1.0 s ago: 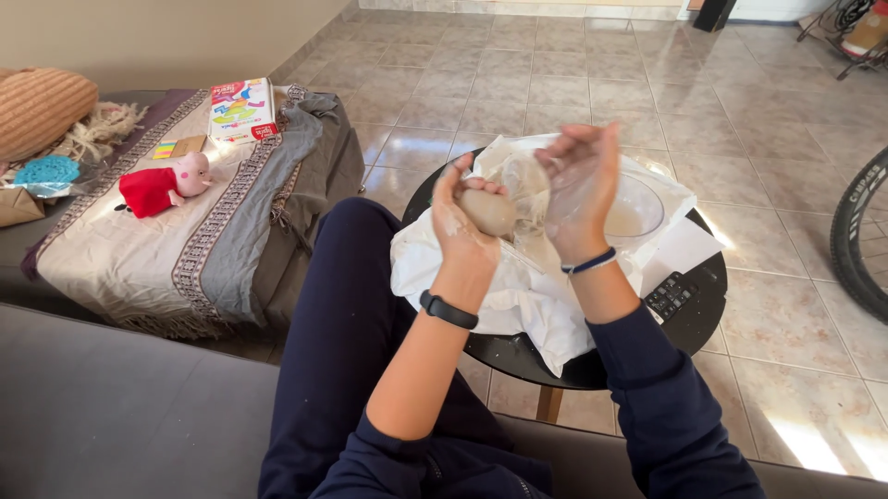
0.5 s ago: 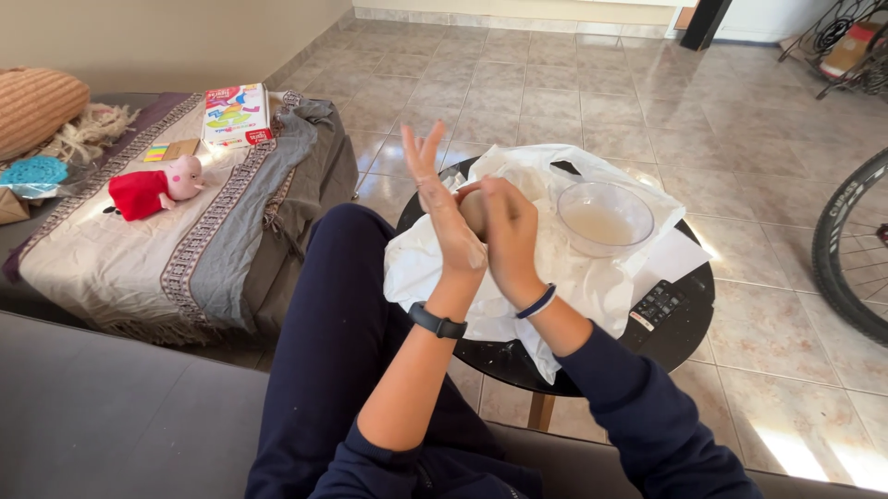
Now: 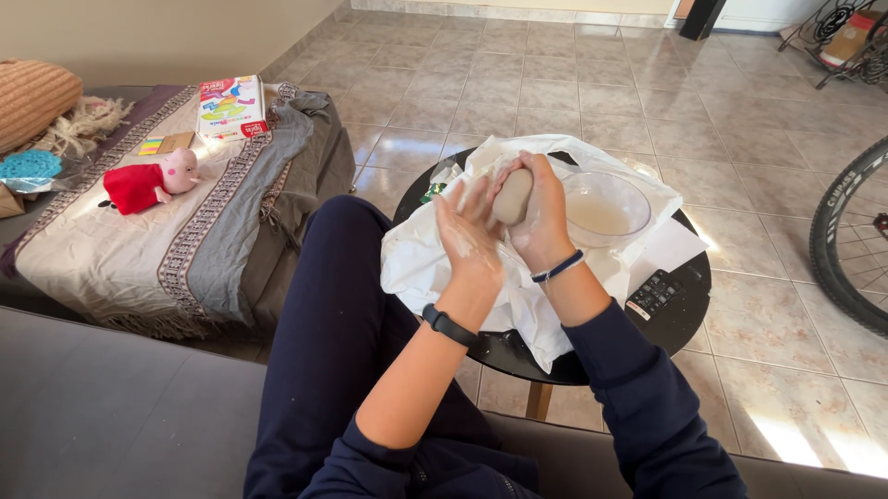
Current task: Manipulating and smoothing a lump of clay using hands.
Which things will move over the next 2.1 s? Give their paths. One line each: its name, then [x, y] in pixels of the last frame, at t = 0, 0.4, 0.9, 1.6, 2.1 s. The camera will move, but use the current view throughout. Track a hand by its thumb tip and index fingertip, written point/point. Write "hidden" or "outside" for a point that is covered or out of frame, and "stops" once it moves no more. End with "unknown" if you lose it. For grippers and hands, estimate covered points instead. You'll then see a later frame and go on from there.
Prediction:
gray lump of clay: [512, 197] [497, 210] [453, 216] [493, 215] [477, 226]
left hand: [433, 195]/[463, 178] [465, 191]/[492, 173] [426, 175]/[461, 162] [463, 186]/[494, 177] [445, 185]/[458, 182]
right hand: [523, 151]/[517, 170] [529, 144]/[506, 179] [435, 221]/[428, 197] [526, 138]/[528, 186] [533, 146]/[514, 164]

